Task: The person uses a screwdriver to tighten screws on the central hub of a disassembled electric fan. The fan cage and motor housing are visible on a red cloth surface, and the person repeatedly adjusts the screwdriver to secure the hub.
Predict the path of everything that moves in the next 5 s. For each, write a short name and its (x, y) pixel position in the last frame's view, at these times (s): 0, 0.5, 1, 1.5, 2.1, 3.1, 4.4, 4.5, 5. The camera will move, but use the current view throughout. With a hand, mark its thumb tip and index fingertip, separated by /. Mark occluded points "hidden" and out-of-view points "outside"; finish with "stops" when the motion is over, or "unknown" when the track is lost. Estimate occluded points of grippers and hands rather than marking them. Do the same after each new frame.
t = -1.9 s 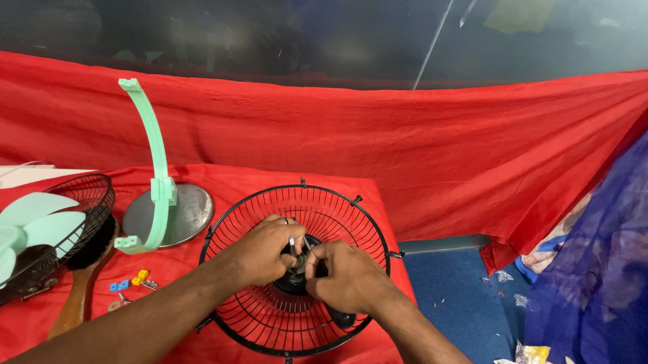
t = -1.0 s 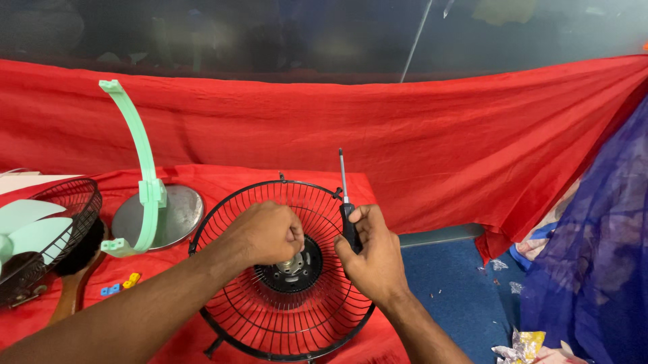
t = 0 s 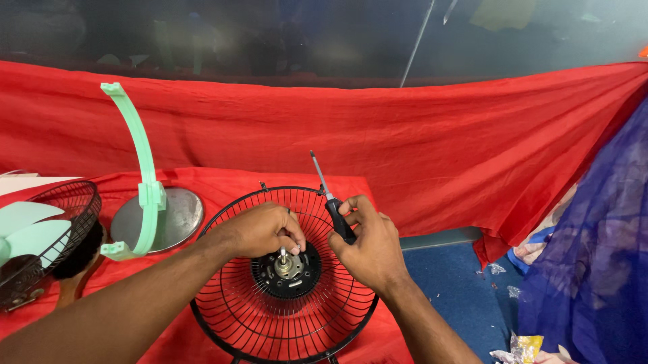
black-handled screwdriver: (332, 203) (326, 197) (330, 177) (322, 190) (321, 189) (306, 197) (309, 199) (308, 198) (302, 196)
left hand: (295, 253)/(302, 249) (294, 256)/(302, 247) (295, 256)/(300, 248) (296, 257)/(297, 249) (298, 255)/(293, 249) stops
right hand: (336, 236)/(346, 211) (347, 228)/(353, 210) (333, 157)/(363, 105) (317, 171)/(339, 118) (318, 171)/(334, 122) (311, 154)/(296, 170) (289, 181)/(296, 150) (293, 181)/(295, 145) (290, 178)/(285, 144)

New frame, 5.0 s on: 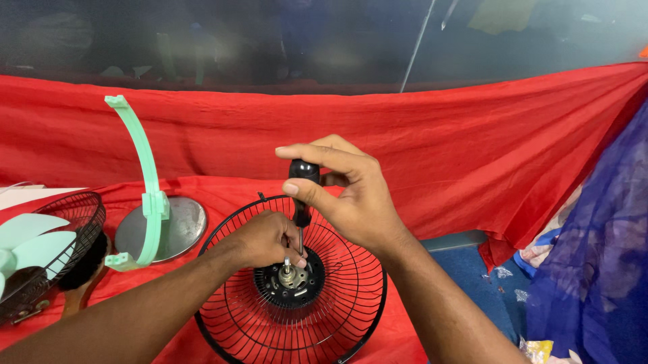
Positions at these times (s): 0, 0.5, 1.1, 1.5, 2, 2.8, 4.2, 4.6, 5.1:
left hand: (300, 267)/(290, 260) (302, 269)/(293, 261) (299, 267)/(302, 260) stops
right hand: (289, 189)/(284, 155) (276, 193)/(285, 152) (274, 197)/(283, 155) (284, 198)/(280, 157) (278, 193)/(281, 161) (308, 175)/(294, 158) (292, 166)/(295, 155) (292, 174)/(291, 161) (311, 171)/(290, 148)

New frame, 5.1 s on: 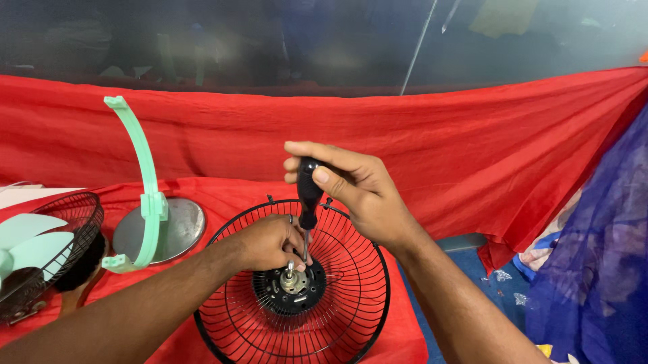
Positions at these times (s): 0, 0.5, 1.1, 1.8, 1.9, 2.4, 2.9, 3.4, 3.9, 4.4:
right hand: (316, 173)/(295, 151) (305, 169)/(312, 148) (319, 175)/(306, 144) (312, 177)/(290, 150) (308, 173)/(293, 143) (291, 173)/(303, 141) (322, 182)/(307, 154) (292, 187)/(287, 163) (318, 168)/(299, 156) (301, 165)/(299, 148)

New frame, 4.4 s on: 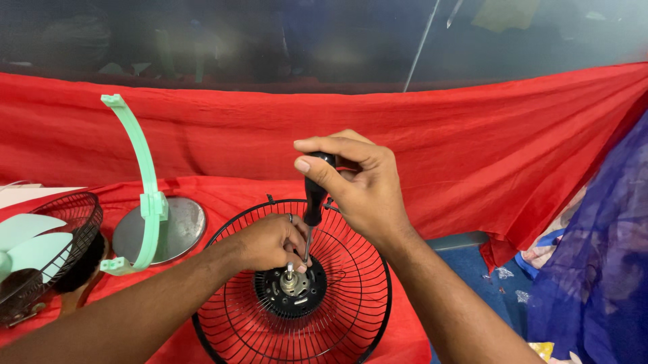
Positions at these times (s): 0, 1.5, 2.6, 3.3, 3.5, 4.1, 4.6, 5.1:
right hand: (301, 163)/(299, 146) (320, 187)/(300, 153) (295, 154)/(298, 144) (319, 182)/(301, 157) (286, 183)/(291, 157) (327, 188)/(313, 167) (306, 174)/(308, 146) (331, 185)/(321, 162)

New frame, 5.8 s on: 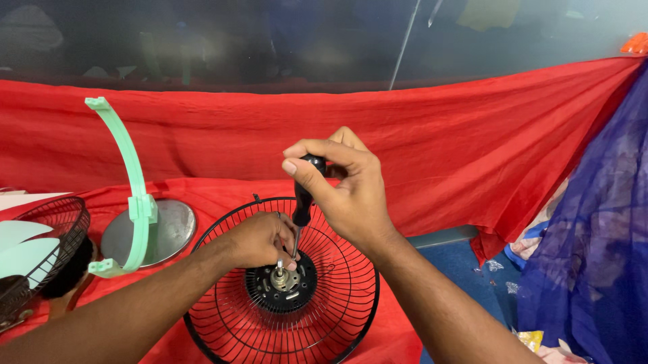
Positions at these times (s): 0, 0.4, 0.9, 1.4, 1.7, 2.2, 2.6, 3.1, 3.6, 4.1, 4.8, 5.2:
left hand: (292, 270)/(290, 260) (293, 273)/(293, 262) (292, 271)/(295, 260) (294, 272)/(295, 260) (292, 270)/(301, 261) (294, 267)/(294, 262) (294, 267)/(293, 260) (291, 268)/(303, 258) (291, 266)/(288, 263) stops
right hand: (290, 166)/(290, 156) (300, 183)/(286, 167) (284, 173)/(279, 162) (299, 184)/(289, 168) (312, 182)/(293, 169) (283, 181)/(280, 165) (314, 174)/(290, 154) (317, 138)/(300, 165) (304, 142)/(299, 157) (330, 141)/(311, 176) (290, 175)/(308, 143) (299, 195)/(287, 161)

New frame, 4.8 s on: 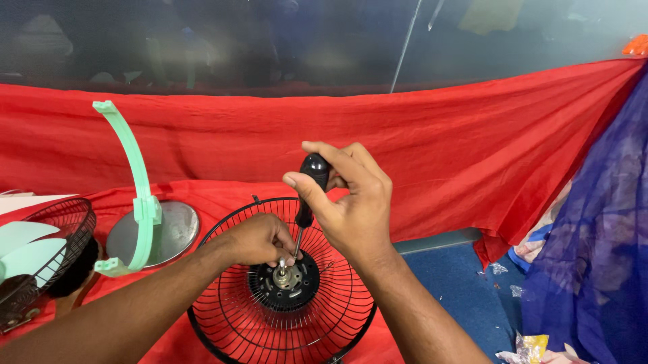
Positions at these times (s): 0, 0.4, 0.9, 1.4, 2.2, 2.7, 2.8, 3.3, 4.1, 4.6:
right hand: (291, 177)/(308, 146) (299, 197)/(288, 164) (299, 173)/(302, 157) (319, 179)/(302, 166) (308, 186)/(295, 159) (305, 160)/(300, 153) (299, 165)/(298, 151) (328, 174)/(309, 157) (308, 190)/(294, 167) (301, 166)/(300, 154)

